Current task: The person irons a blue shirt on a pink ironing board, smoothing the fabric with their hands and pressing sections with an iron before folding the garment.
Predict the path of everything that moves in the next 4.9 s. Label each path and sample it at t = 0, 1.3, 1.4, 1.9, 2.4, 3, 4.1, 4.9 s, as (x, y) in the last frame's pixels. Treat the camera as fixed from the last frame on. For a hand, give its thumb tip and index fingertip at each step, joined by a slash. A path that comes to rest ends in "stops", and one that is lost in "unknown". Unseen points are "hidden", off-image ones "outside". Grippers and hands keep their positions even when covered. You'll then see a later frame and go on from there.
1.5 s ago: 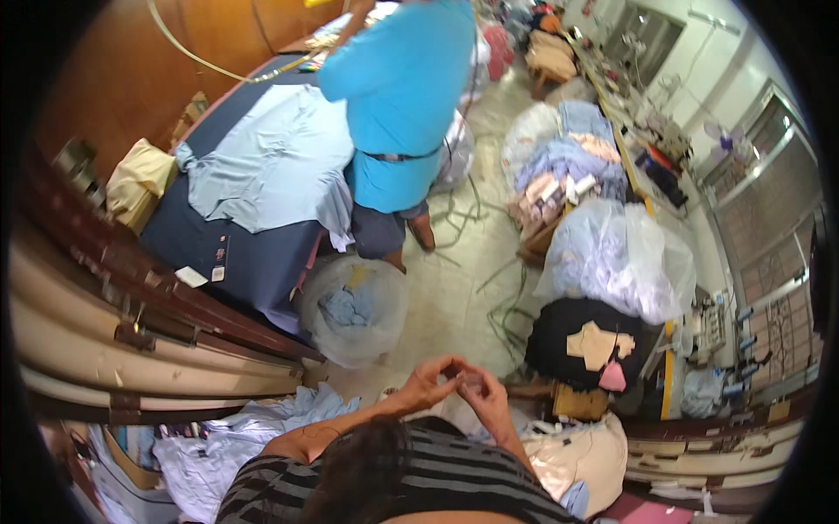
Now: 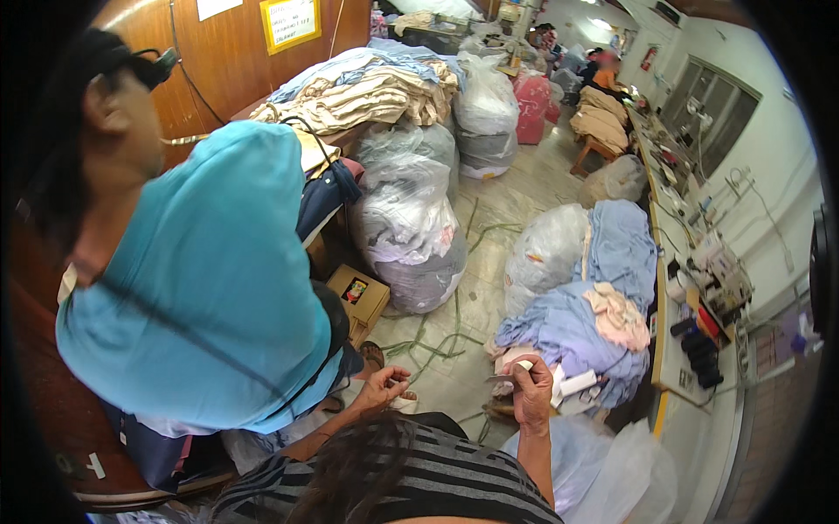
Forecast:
small cardboard tag: (509, 375) (525, 119) (521, 118) (494, 92) (465, 72) (449, 81) stops
left hand: (406, 386)/(408, 378) (523, 56)/(528, 57) (501, 60)/(502, 59) (459, 115)/(456, 116) (464, 123)/(460, 125) (461, 136)/(456, 140) (472, 131)/(466, 136) (467, 129)/(461, 133)
right hand: (513, 369)/(516, 363) (522, 119)/(522, 117) (522, 114)/(521, 112) (490, 86)/(489, 86) (461, 65)/(461, 65) (447, 73)/(440, 75) stops

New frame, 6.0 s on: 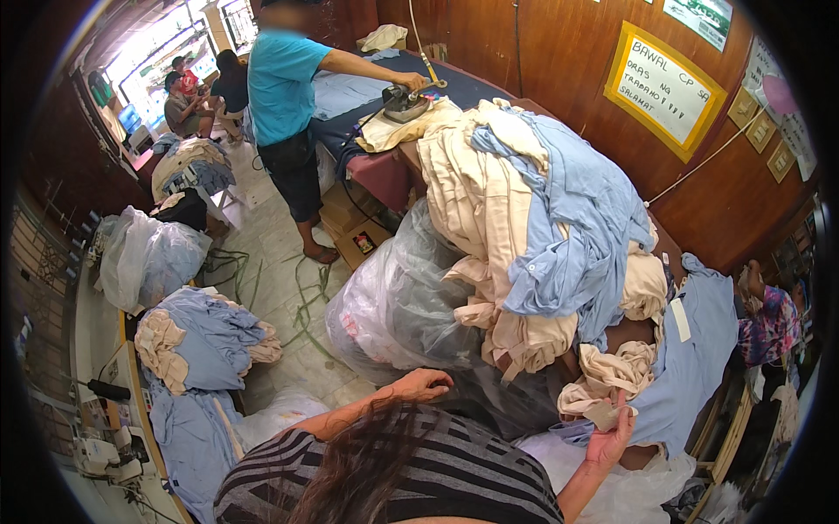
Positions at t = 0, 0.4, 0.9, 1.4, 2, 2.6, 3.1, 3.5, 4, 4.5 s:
small cardboard tag: (602, 415) (600, 407) (595, 411) (595, 414) (597, 413) (592, 412) (594, 422) (593, 438) (602, 433) (649, 403)
right hand: (626, 409)/(626, 401) (624, 400)/(624, 391) (619, 403)/(618, 395) (618, 407)/(618, 398) (621, 407)/(622, 397) (614, 403)/(615, 393) (616, 414)/(617, 411) (613, 423)/(611, 424) (621, 416)/(620, 416) (660, 381)/(658, 382)

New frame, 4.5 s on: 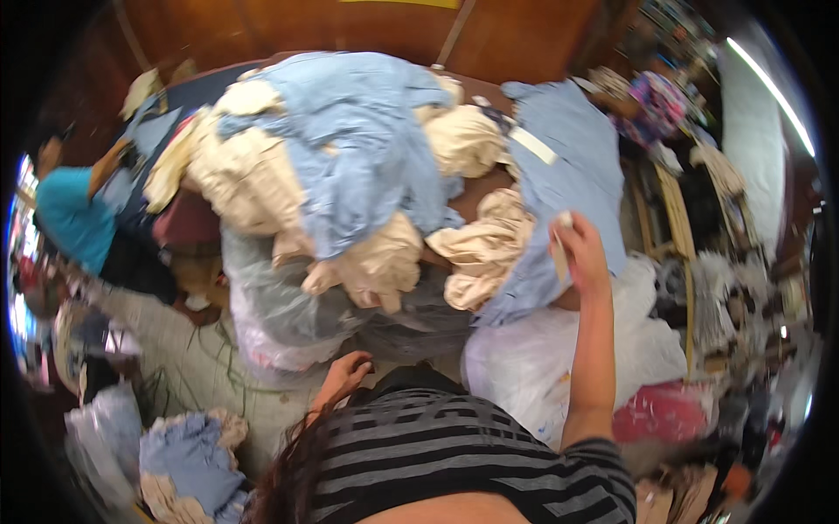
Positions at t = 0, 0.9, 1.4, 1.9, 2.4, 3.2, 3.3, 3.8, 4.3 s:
left hand: (371, 367)/(372, 359) (343, 391)/(341, 383) (243, 425)/(241, 420) (178, 393)/(181, 390) (154, 388)/(158, 389) (75, 278)/(77, 279) (70, 282)/(72, 283) (44, 316)/(42, 320) (49, 325)/(47, 331)
right hand: (558, 228)/(557, 229) (611, 177)/(627, 162) (268, 279)/(260, 262) (212, 331)/(208, 322) (92, 296)/(91, 293) (83, 227)/(83, 226) (80, 232)/(79, 233) (105, 235)/(107, 235) (60, 279)/(60, 283)

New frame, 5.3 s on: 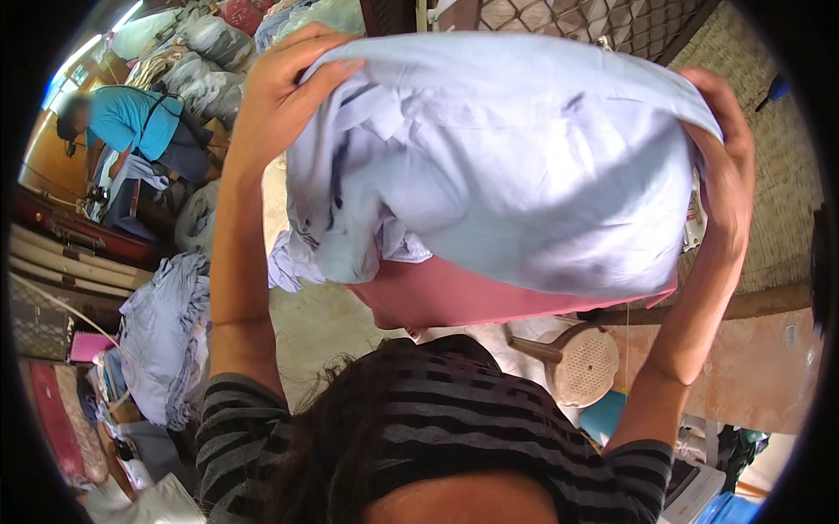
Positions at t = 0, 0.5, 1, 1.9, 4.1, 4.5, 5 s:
light blue shirt: (498, 164) (539, 115) (551, 94) (521, 172) (492, 227) (504, 217) (497, 209)
left hand: (353, 68)/(358, 48) (360, 133)/(362, 121) outside (614, 232)/(618, 220) (631, 293)/(632, 290) (468, 228)/(453, 207) (413, 115)/(400, 115)

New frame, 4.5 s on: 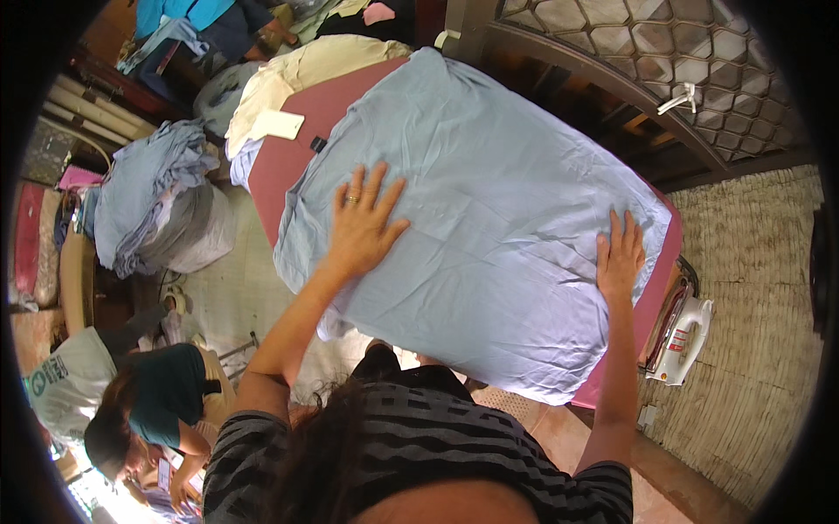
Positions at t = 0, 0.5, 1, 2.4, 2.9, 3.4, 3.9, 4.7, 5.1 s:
light blue shirt: (472, 229) (476, 220) (466, 228) (493, 246) (525, 251) (525, 253) (485, 238) (462, 235) (474, 236)
left hand: (407, 219)/(401, 189) (434, 71)/(422, 66) (425, 84)/(401, 72) (533, 125)/(536, 119) (637, 196)/(651, 195) (650, 207)/(653, 204) (520, 301)/(544, 271) (331, 208)/(319, 213) (341, 124)/(324, 122)
right hand: (612, 237)/(623, 212) (527, 116)/(536, 104) (480, 103)/(489, 89) (645, 212)/(655, 212) (619, 322)/(636, 318) (611, 337)/(619, 338) (632, 302)/(631, 288) (634, 292)/(642, 281) (632, 291)/(639, 279)

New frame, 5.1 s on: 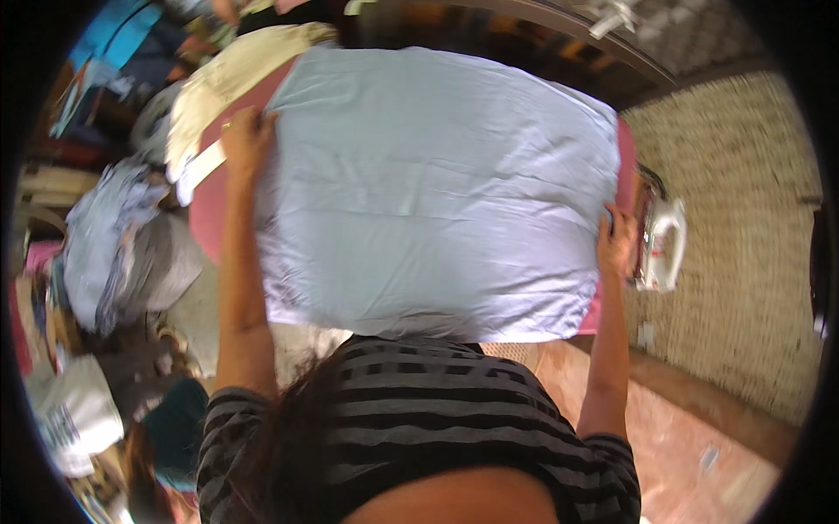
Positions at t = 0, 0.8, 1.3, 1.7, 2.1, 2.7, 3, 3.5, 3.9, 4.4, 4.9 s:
white clothes iron: (661, 245) (661, 245) (661, 245) (661, 245) (661, 245) (661, 245) (656, 248) (643, 279) (617, 240) (609, 240) (608, 253)
left hand: (277, 114)/(260, 117) (344, 162)/(331, 163) (508, 219)/(515, 208) (501, 219)/(500, 214) (599, 235)/(603, 215) (565, 229)/(588, 219) (566, 231)/(590, 221) (567, 228)/(586, 209) (546, 230)/(554, 190) (536, 228)/(542, 215) (537, 213)/(532, 206)
right hand: (603, 219)/(608, 206) (601, 231)/(605, 210) (594, 226)/(599, 207) (592, 230)/(599, 208) (594, 231)/(602, 207) (650, 252)/(664, 235) (671, 236)/(673, 239) (663, 265)/(662, 264) (630, 222)/(638, 225) (619, 220)/(628, 227) (617, 234)/(625, 234)

